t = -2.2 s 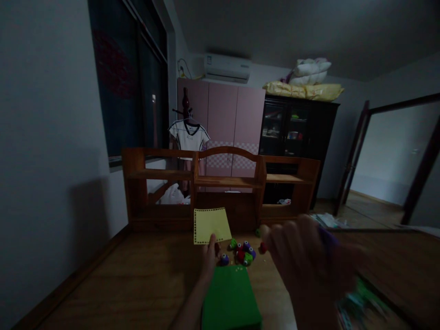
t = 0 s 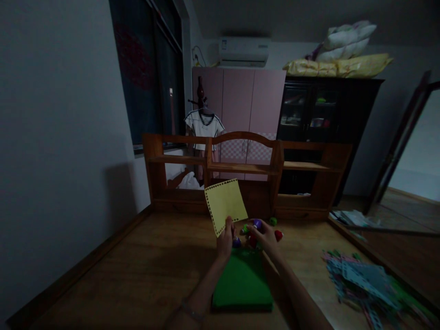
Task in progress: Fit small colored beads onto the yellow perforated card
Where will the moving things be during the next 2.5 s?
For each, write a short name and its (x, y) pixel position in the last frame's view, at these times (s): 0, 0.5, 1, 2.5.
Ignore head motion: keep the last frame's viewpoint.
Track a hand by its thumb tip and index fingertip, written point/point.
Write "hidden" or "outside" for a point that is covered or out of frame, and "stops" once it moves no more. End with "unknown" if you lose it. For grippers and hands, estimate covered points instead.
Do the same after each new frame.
yellow perforated card: (225, 204) (226, 206) (227, 207) (230, 212)
purple bead: (257, 225) (254, 229) (256, 228) (250, 232)
right hand: (251, 227)/(251, 223) (256, 221)/(251, 231) (265, 220)/(255, 235) (254, 223)/(251, 239)

